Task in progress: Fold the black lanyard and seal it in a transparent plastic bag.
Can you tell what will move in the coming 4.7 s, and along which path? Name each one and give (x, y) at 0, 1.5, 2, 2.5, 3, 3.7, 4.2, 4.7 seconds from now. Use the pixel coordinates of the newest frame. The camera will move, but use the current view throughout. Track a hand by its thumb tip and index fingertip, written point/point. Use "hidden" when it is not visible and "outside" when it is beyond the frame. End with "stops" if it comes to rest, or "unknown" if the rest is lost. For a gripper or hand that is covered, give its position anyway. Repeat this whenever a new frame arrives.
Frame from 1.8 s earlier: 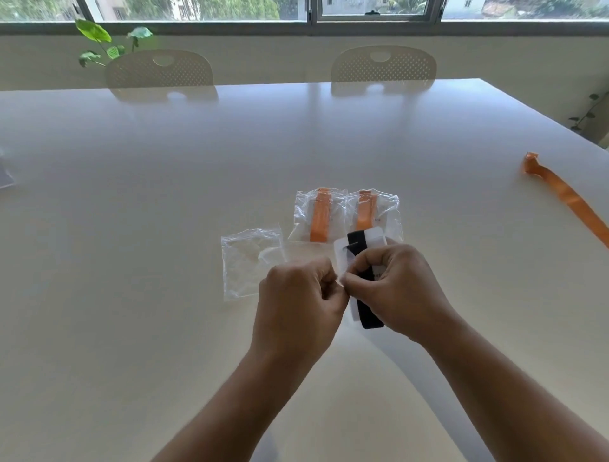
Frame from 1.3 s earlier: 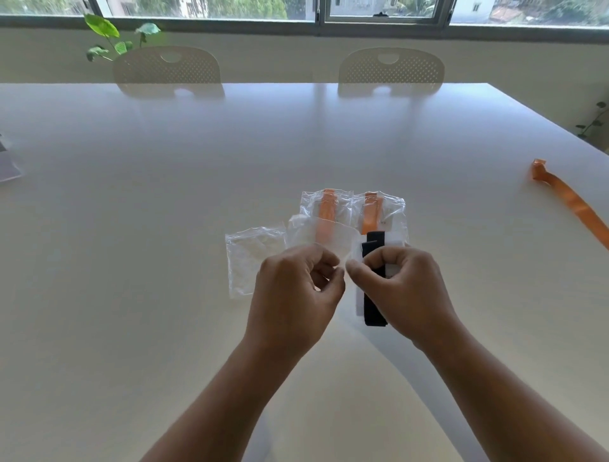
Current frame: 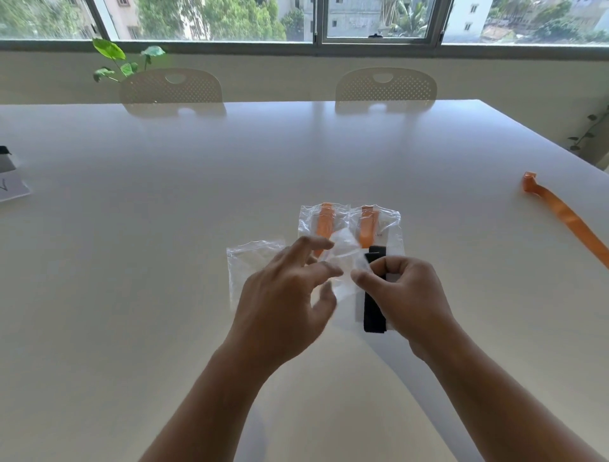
black lanyard with white badge: (376, 289) (350, 200) (352, 206) (355, 204) (333, 250) (329, 279) (340, 281) (346, 282)
clear plastic zip bag: (338, 262) (320, 286) (332, 299) (328, 290) (323, 289) (326, 283) (338, 283) (341, 285)
left hand: (331, 285)/(341, 274) (300, 243)/(303, 248) (336, 273)/(325, 250) (325, 249)/(328, 248) (311, 241)/(322, 249) (302, 238)/(310, 234) (317, 251)/(317, 253) (292, 242)/(300, 272)
right hand: (351, 268)/(359, 281) (350, 205)/(377, 154) (349, 206)/(380, 160) (353, 203)/(382, 154) (330, 219)/(332, 197) (336, 229)/(341, 222) (368, 246)/(368, 250) (382, 241)/(381, 247)

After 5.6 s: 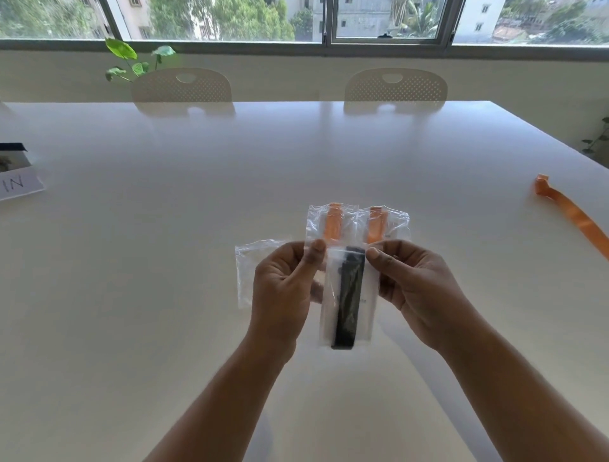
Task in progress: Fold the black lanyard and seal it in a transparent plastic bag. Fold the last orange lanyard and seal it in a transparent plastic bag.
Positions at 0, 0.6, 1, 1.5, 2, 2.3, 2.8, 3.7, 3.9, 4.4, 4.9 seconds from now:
black lanyard with white badge: (348, 297) (346, 296) (352, 298) (353, 299) (350, 298) (347, 297) (347, 308) (446, 239) (448, 241) (435, 241) (437, 240)
clear plastic zip bag: (345, 297) (346, 296) (351, 296) (348, 299) (346, 298) (343, 298) (345, 308) (443, 237) (446, 238) (432, 239) (439, 239)
left hand: (322, 242)/(333, 258) (319, 241)/(315, 272) (321, 238)/(314, 273) (338, 257)/(344, 265) (333, 256)/(340, 262) (330, 253)/(336, 261) (340, 255)/(349, 259) (337, 278)/(322, 257) (336, 283)/(306, 250) (336, 283)/(307, 252) (353, 287)/(324, 247)
right hand: (372, 255)/(364, 255) (373, 252)/(389, 265) (380, 245)/(393, 262) (371, 253)/(368, 259) (376, 248)/(374, 260) (371, 250)/(354, 254) (354, 259)/(345, 267) (458, 252)/(453, 236) (460, 248)/(452, 236) (448, 246)/(435, 236) (457, 259)/(455, 240)

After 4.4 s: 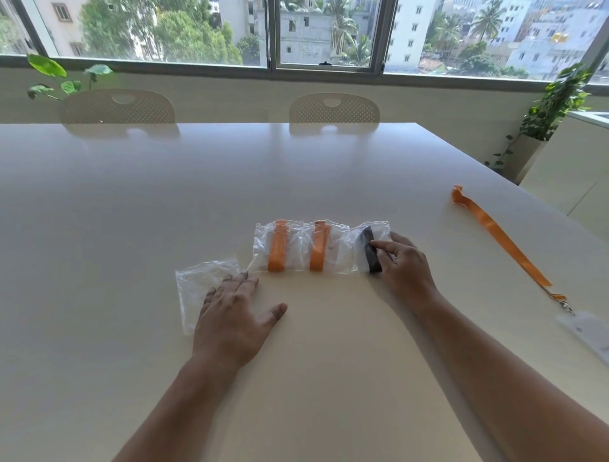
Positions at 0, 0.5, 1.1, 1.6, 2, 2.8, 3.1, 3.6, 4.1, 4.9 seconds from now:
orange lanyard with white badge: (527, 265) (527, 265) (527, 265) (546, 282) (548, 283) (465, 257) (332, 255) (291, 284) (273, 255) (261, 259)
left hand: (283, 298)/(255, 271) (299, 299)/(270, 264) (462, 306)/(440, 263) (497, 318)/(469, 276) (492, 318)/(467, 279) (454, 249)/(455, 261) (323, 239)/(331, 241) (276, 264)/(274, 266) (250, 256)/(247, 245) (251, 258)/(238, 260)
right hand: (382, 253)/(372, 245) (390, 264)/(387, 247) (527, 316)/(557, 288) (588, 341)/outside (574, 329)/outside (454, 251)/(484, 220) (347, 243)/(342, 219) (276, 281)/(260, 277) (297, 282)/(280, 287) (263, 244)/(240, 242)

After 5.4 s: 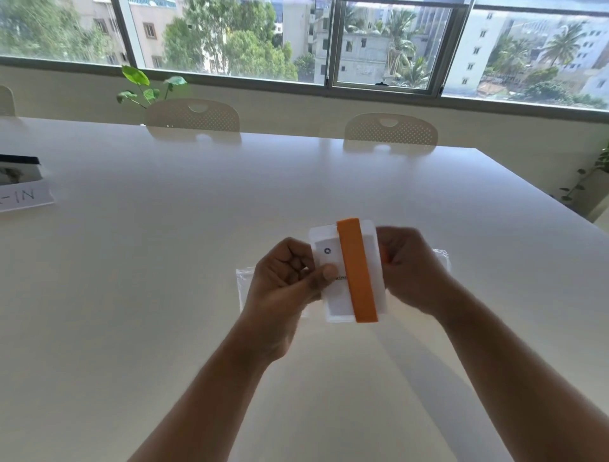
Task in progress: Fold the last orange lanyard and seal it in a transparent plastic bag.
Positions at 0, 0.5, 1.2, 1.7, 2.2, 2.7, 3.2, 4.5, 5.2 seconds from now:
orange lanyard with white badge: (350, 271) (311, 251) (346, 279) (352, 289) (348, 311) (346, 321) (345, 321) (356, 315) (352, 328)
clear plastic zip bag: (257, 291) (257, 291) (257, 291) (257, 291) (257, 291) (257, 291) (267, 302) (352, 264) (341, 277)
left hand: (339, 270)/(325, 260) (300, 249)/(289, 248) (333, 280)/(317, 276) (342, 285)/(330, 281) (341, 284)/(335, 292) (257, 274)/(228, 265) (251, 287)/(245, 276) (347, 294)/(339, 281) (312, 263)/(309, 273)
right hand: (346, 263)/(341, 256) (325, 307)/(322, 314) (357, 255)/(343, 256) (344, 292)/(346, 251) (347, 300)/(350, 267) (347, 288)/(346, 267) (345, 294)/(342, 293) (362, 279)/(353, 282) (338, 292)/(343, 305)

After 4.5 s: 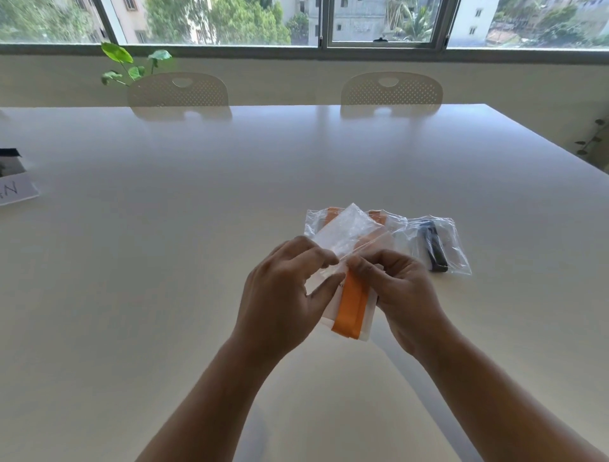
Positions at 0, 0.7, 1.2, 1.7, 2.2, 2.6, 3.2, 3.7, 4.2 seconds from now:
orange lanyard with white badge: (353, 295) (350, 309) (350, 309) (356, 272) (420, 197) (356, 192) (353, 204) (357, 218) (350, 232)
clear plastic zip bag: (348, 240) (334, 256) (339, 258) (326, 245) (310, 251) (311, 291) (319, 292) (318, 307) (318, 302)
left hand: (343, 274)/(334, 261) (303, 243)/(300, 254) (324, 281)/(328, 270) (305, 252)/(309, 255) (298, 261)/(296, 265) (309, 265)/(307, 271) (304, 259)/(308, 262) (333, 266)/(309, 232) (334, 260)/(332, 259)
right hand: (358, 257)/(349, 261) (334, 272)/(340, 285) (338, 270)/(338, 281) (366, 250)/(359, 245) (432, 196)/(440, 174) (366, 192)/(366, 166) (363, 202)/(365, 181) (368, 209)/(387, 155) (366, 200)/(365, 168)

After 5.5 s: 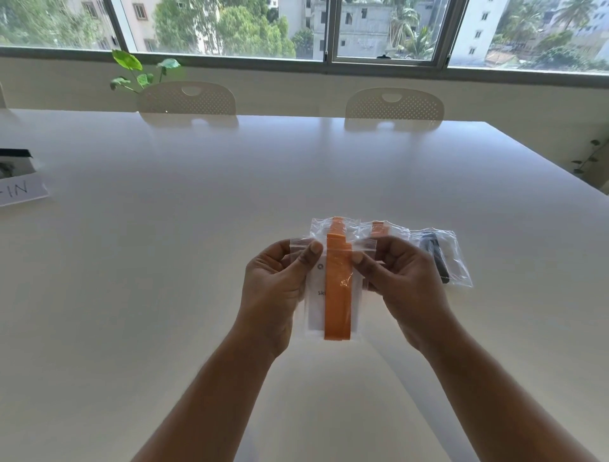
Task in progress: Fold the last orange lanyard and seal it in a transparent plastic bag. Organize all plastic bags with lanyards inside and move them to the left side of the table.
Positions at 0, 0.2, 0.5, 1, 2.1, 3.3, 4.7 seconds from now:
orange lanyard with white badge: (336, 288) (342, 290) (348, 294) (346, 295) (349, 298) (300, 270) (277, 247)
clear plastic zip bag: (333, 290) (339, 291) (345, 295) (344, 296) (346, 301) (296, 272) (275, 249)
left hand: (316, 247)/(321, 243) (323, 255)/(322, 257) (325, 256)/(316, 271) (315, 250)/(312, 272) (325, 260)/(331, 273) (277, 263)/(273, 248) (292, 264)/(273, 246)
right hand: (354, 255)/(352, 245) (368, 252)/(361, 257) (371, 252)/(366, 262) (375, 255)/(377, 268) (373, 261)/(374, 271) (315, 287)/(313, 257) (383, 262)/(384, 245)

